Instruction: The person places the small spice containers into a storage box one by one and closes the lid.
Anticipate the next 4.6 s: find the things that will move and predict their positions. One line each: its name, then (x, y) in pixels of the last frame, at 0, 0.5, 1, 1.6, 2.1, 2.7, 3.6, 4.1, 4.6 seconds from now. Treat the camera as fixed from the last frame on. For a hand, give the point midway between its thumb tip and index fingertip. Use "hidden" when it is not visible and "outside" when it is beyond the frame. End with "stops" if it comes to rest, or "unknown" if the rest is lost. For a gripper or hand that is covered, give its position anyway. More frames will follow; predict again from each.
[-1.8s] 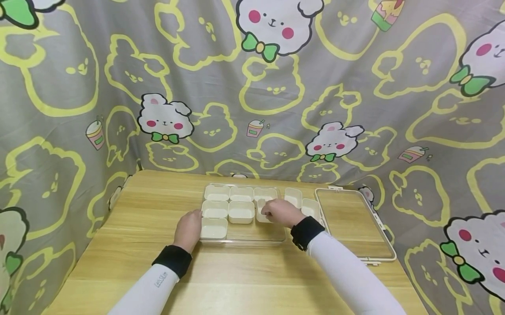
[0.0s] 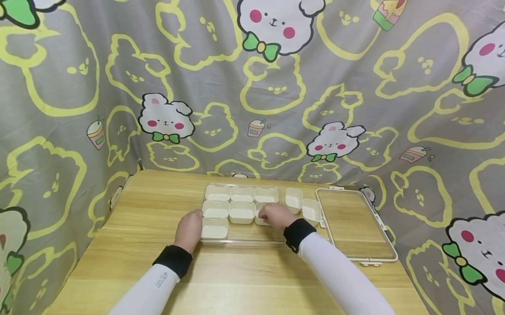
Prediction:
small white spice container: (311, 211) (311, 211) (311, 211) (309, 213) (308, 214) (309, 214) (298, 219) stops
right hand: (269, 217) (268, 219) (265, 220) (294, 211) (313, 218) (313, 223) (296, 219) (307, 227) (308, 230)

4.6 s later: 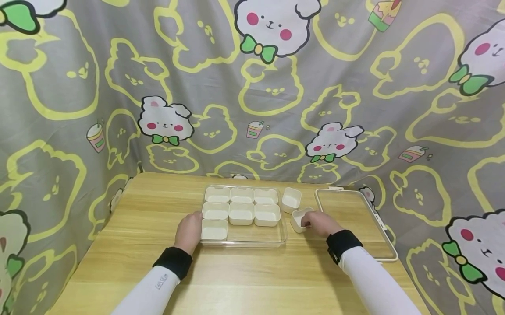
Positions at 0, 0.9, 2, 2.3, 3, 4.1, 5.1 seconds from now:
small white spice container: (301, 220) (301, 220) (269, 211) (255, 218) (240, 224) (239, 230) (239, 230)
right hand: (308, 231) (309, 227) (276, 220) (262, 225) (246, 232) (238, 240) (235, 242)

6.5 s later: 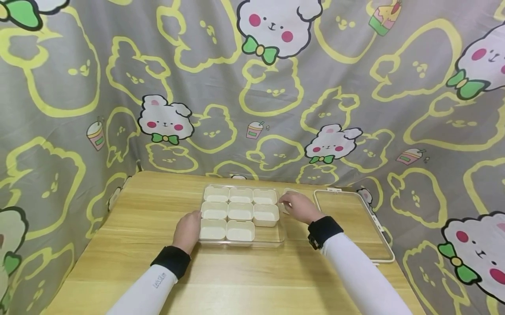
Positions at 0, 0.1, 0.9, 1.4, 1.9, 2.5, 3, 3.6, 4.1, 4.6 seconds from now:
small white spice container: (288, 201) (289, 201) (290, 201) (292, 208) (292, 211) (294, 213) (296, 213) (291, 206) (279, 209) (268, 221)
right hand: (282, 205) (285, 205) (295, 211) (292, 216) (292, 214) (298, 223) (295, 220) (291, 213) (279, 220) (272, 229)

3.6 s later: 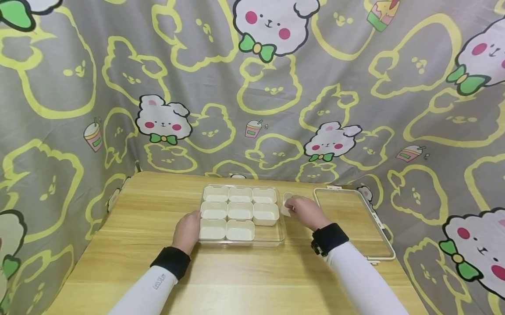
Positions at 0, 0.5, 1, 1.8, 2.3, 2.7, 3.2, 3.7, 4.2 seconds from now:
small white spice container: (290, 205) (279, 208) (268, 220) (265, 228) stops
right hand: (291, 212) (279, 219) (272, 229) (267, 237) (266, 239) (263, 241) (264, 241) (264, 241) (265, 236)

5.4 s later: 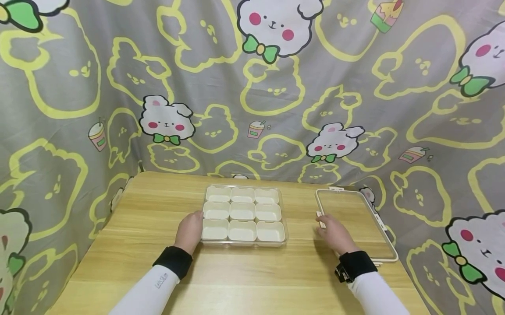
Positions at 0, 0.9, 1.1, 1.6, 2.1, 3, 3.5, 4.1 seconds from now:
clear box lid with white handle: (356, 225) (356, 225) (356, 225) (356, 225) (356, 225) (341, 227) (335, 227) (326, 228)
right hand: (318, 226) (334, 235) (335, 236) (334, 235) (334, 236) (323, 229) stops

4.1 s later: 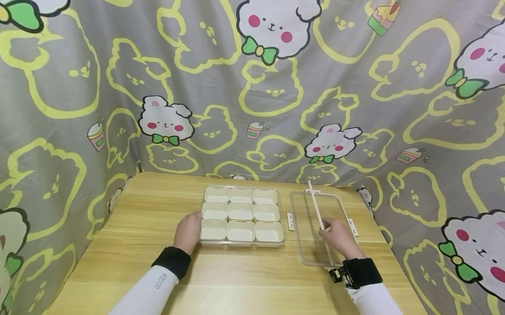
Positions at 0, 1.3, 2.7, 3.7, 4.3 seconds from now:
right hand: (322, 228) (354, 232) (363, 242) (355, 254) (360, 250)

